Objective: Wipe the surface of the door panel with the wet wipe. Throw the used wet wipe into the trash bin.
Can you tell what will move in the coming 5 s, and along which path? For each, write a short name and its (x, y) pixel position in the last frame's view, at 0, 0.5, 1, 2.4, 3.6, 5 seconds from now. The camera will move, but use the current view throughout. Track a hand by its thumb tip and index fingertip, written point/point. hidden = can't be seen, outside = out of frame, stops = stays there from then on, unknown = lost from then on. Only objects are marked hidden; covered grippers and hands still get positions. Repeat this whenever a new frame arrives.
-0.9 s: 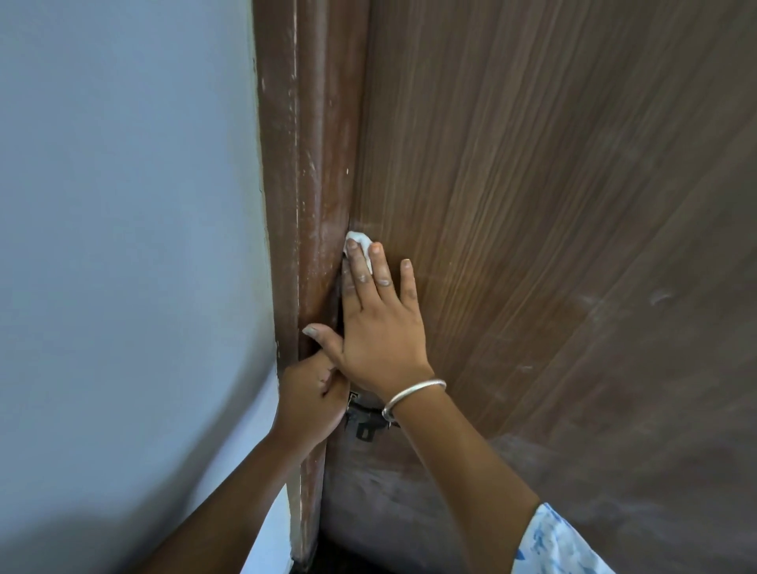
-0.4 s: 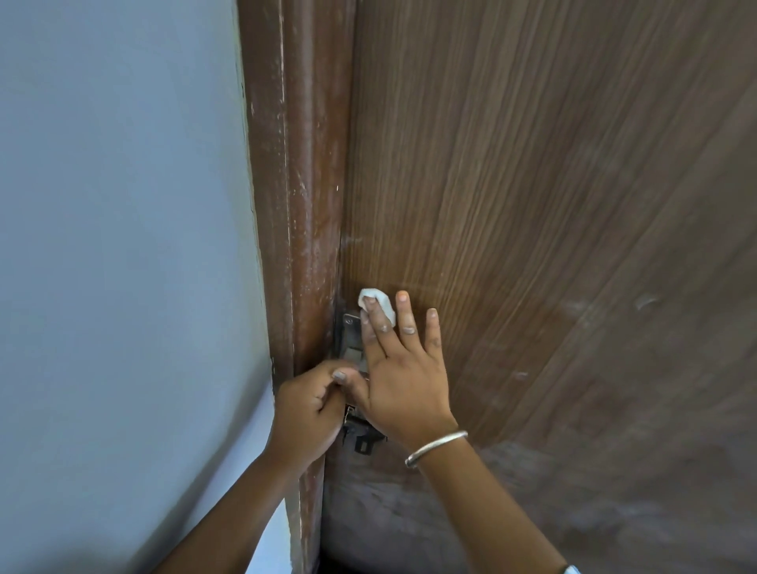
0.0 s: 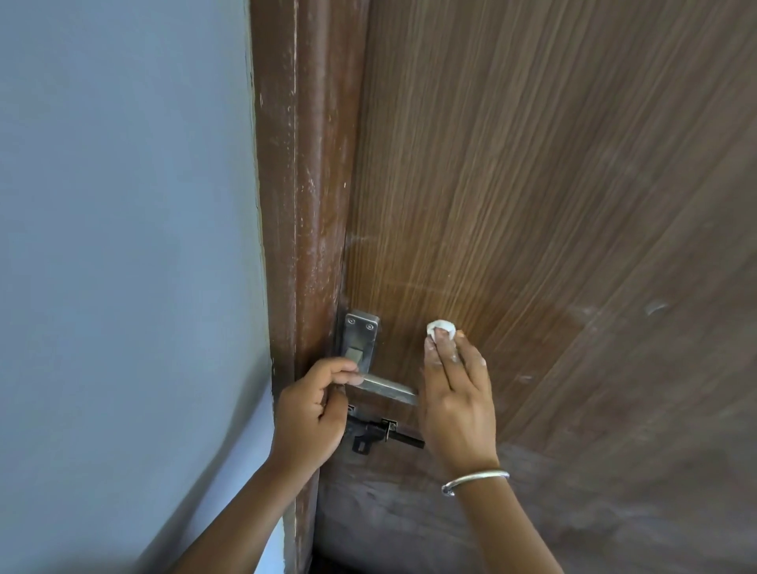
white wet wipe: (441, 330) (364, 316) (343, 361) (420, 403) (477, 569) outside
left hand: (336, 385)/(355, 364) (330, 392)/(340, 376) (329, 393)/(333, 381) (331, 398)/(333, 392) (484, 540)/(480, 529) outside
right hand: (433, 367)/(435, 339) (375, 346)/(363, 326) (356, 357)/(336, 350) (422, 398)/(412, 392) (482, 563)/(475, 530) outside

